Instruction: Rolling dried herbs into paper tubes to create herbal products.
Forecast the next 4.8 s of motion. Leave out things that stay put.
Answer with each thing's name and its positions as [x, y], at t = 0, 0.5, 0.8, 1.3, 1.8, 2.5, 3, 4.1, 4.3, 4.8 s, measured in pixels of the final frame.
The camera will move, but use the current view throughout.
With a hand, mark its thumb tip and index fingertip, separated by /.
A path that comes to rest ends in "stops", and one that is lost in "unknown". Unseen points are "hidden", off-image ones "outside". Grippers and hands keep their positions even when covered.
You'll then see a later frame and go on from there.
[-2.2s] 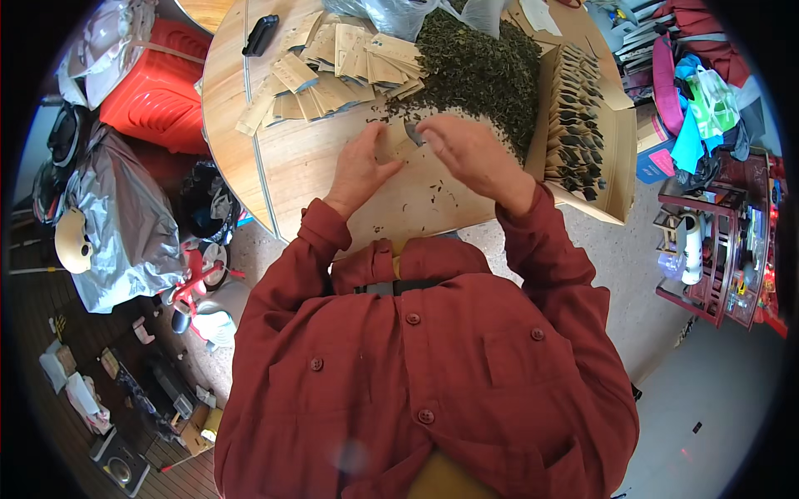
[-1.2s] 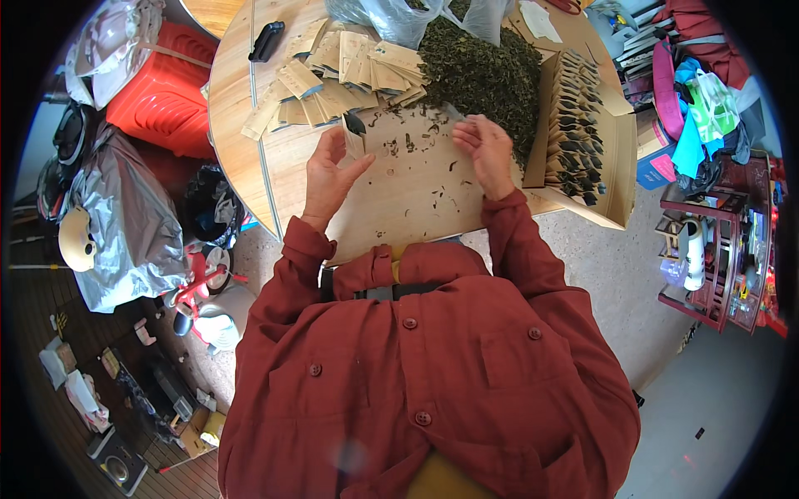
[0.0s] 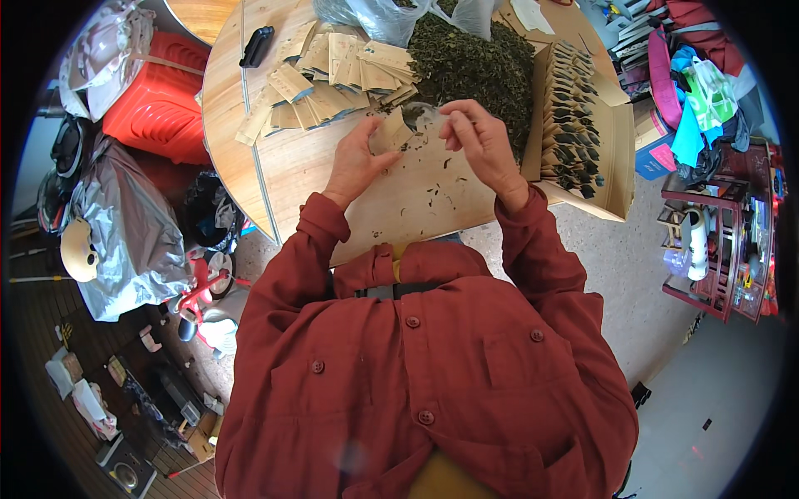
kraft paper pouch: [392, 131] [390, 133] [390, 135] [392, 127] [398, 128] [398, 137] [400, 143] [399, 128] [404, 127] [411, 132]
clear plastic spoon: [428, 116] [460, 113] [472, 126] [465, 95] [429, 114] [417, 123] [461, 131] [462, 94] [449, 107] [438, 115]
left hand: [396, 153]/[381, 125] [395, 156]/[378, 128] [394, 158]/[380, 130] [396, 152]/[378, 123] [397, 149]/[383, 120] [404, 159]/[389, 128] [413, 164]/[399, 129] [408, 150]/[391, 118] [413, 149]/[398, 117] [418, 150]/[404, 121]
right hand: [452, 117]/[442, 116] [469, 116]/[468, 122] [488, 113]/[481, 122] [491, 101]/[476, 98] [450, 125]/[442, 121] [425, 137]/[421, 129] [473, 138]/[466, 137] [490, 99]/[476, 94] [479, 107]/[464, 105] [454, 130]/[448, 120]

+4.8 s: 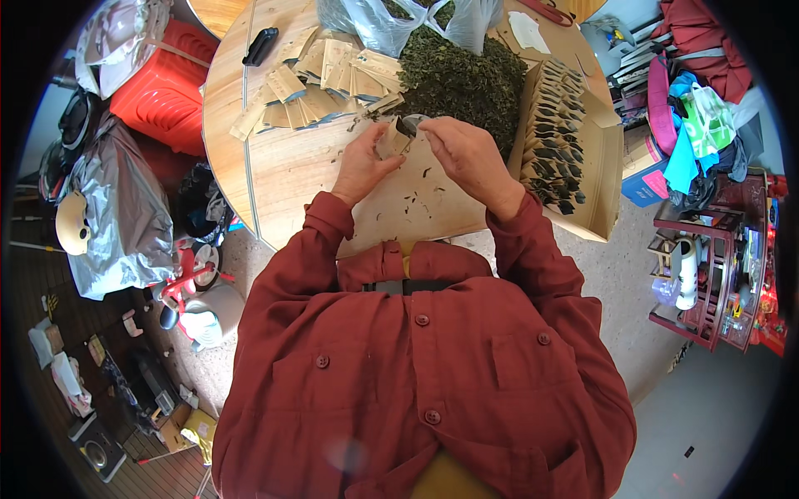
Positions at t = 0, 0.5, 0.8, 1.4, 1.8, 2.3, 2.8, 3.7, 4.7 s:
kraft paper pouch: [395, 140] [396, 151] [374, 148] [503, 220] [558, 237] [640, 156] [581, 138] [570, 123] [569, 124]
clear plastic spoon: [416, 122] [442, 135] [417, 147] [472, 161] stops
left hand: [400, 158]/[389, 129] [407, 175]/[400, 140] [386, 170]/[385, 142] [473, 240]/[501, 220] [525, 251]/[547, 238] [487, 219]/[497, 211] [475, 226]/[478, 221] [473, 231]/[476, 225] [462, 233]/[468, 228]
right hand: [430, 138]/[425, 128] [454, 144]/[447, 135] [417, 171]/[416, 152] [520, 220]/[515, 199] [572, 238]/[569, 234] [643, 158]/[641, 155] [582, 141]/[580, 143] [573, 126]/[570, 126] [571, 129]/[569, 127]

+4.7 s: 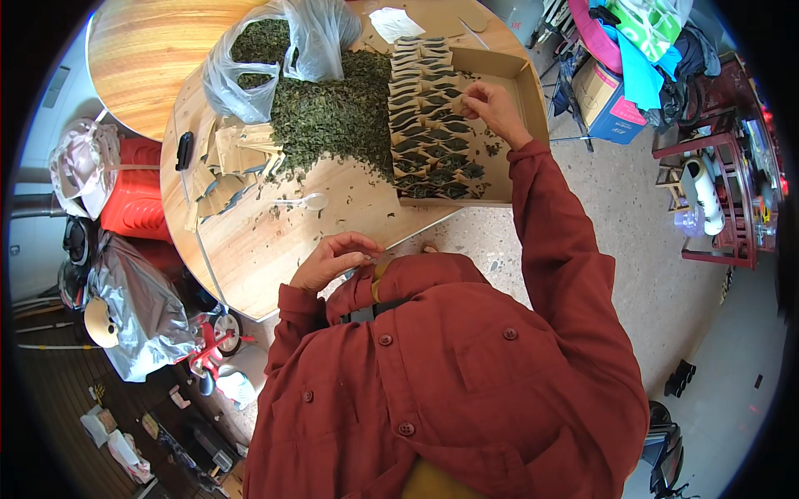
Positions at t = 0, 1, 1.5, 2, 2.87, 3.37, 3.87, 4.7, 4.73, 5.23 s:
left hand: [361, 257]/[373, 249] [364, 258]/[375, 249] [365, 232]/[372, 223] [437, 120]/[435, 111] [448, 131]/[444, 126] [436, 130]/[430, 127] [435, 127]/[424, 125] stops
right hand: [464, 99]/[463, 97] [452, 98]/[451, 100] [466, 82]/[460, 86] [487, 76]/[468, 82] [490, 86]/[468, 90] [486, 85]/[467, 89] [486, 85]/[470, 90] [461, 93]/[460, 92] [460, 93]/[459, 91] [449, 97]/[450, 94]

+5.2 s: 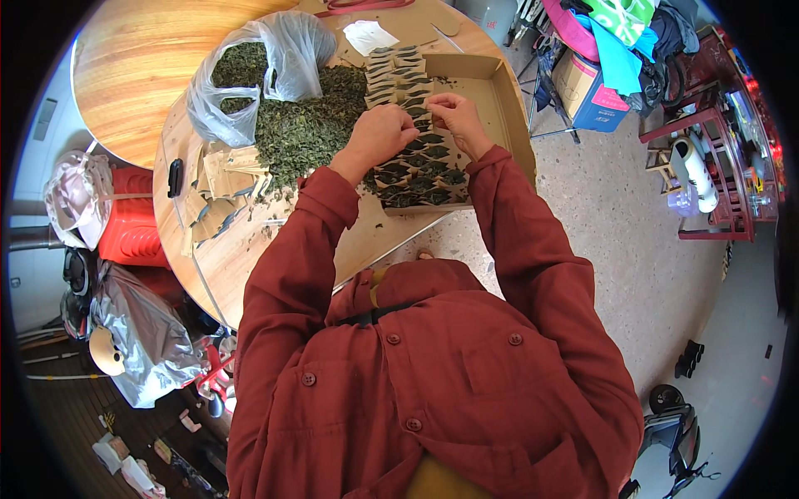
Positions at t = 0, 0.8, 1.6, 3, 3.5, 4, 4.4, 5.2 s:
left hand: [416, 134]/[406, 130] [415, 133]/[405, 130] [416, 132]/[410, 131] [415, 130]/[408, 126] [396, 123]/[392, 121] [410, 129]/[410, 124] stops
right hand: [427, 104]/[427, 101] [432, 119]/[430, 120] [435, 110]/[433, 109] [439, 112]/[434, 106] [449, 121]/[447, 119] [453, 148]/[448, 140] [448, 147]/[443, 141] [438, 140]/[438, 139]

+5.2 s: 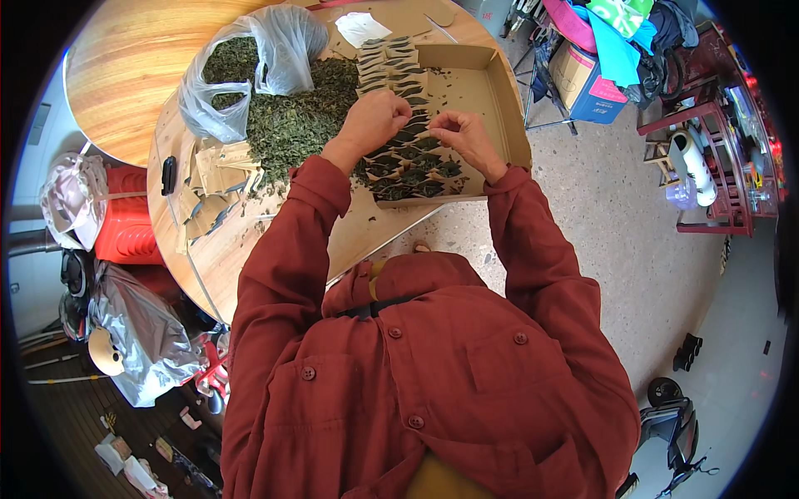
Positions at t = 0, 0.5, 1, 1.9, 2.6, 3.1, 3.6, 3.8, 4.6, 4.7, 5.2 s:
kraft paper pouch: hidden hidden hidden [189, 187] [175, 188] [231, 251] [272, 269] [276, 274] [247, 272] [238, 275] [252, 275]
left hand: [405, 119]/[405, 114] [405, 117]/[405, 111] [354, 204]/[352, 199] [285, 280]/[285, 276] [241, 286]/[233, 280] [246, 269]/[223, 243] [282, 284]/[263, 256] [286, 288]/[266, 263] [270, 280]/[247, 258] stops
right hand: [431, 132]/[432, 130] [442, 132]/[443, 127] [388, 196]/[379, 196] [209, 216]/[198, 206] [192, 190]/[193, 187] [244, 239]/[244, 243] [284, 264]/[275, 265] [291, 268]/[280, 270] [252, 252]/[253, 245] [248, 259]/[249, 253] [263, 265]/[261, 264]

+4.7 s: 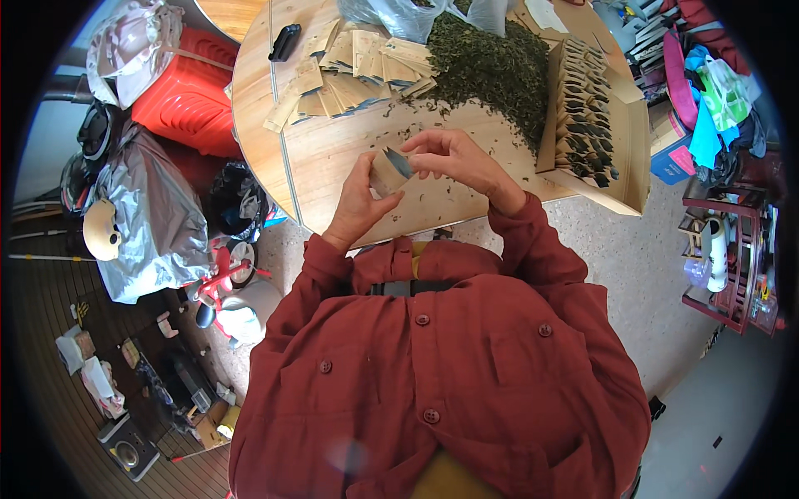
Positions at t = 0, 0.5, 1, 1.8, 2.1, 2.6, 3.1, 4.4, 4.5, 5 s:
clear plastic spoon: [435, 136] [435, 136] [440, 132] [460, 129] [472, 106] [481, 98] [464, 127] [430, 133] [433, 128] [476, 115]
kraft paper pouch: [388, 172] [394, 180] [384, 171] [388, 167] [384, 161] [403, 137] [417, 137] [413, 136] [415, 136] [409, 139]
left hand: [398, 192]/[383, 157] [394, 196]/[391, 160] [386, 191]/[375, 156] [391, 188]/[381, 156] [388, 185]/[377, 153] [405, 159]/[395, 127] [413, 158]/[405, 124] [420, 152]/[413, 116] [421, 152]/[412, 117] [416, 154]/[405, 121]
right hand: [415, 159]/[406, 154] [402, 175]/[396, 173] [422, 143]/[421, 130] [470, 117]/[460, 124] [479, 95]/[470, 101] [506, 106]/[492, 101] [502, 131]/[484, 127] [435, 127]/[429, 126] [438, 126]/[431, 125] [481, 101]/[473, 109]

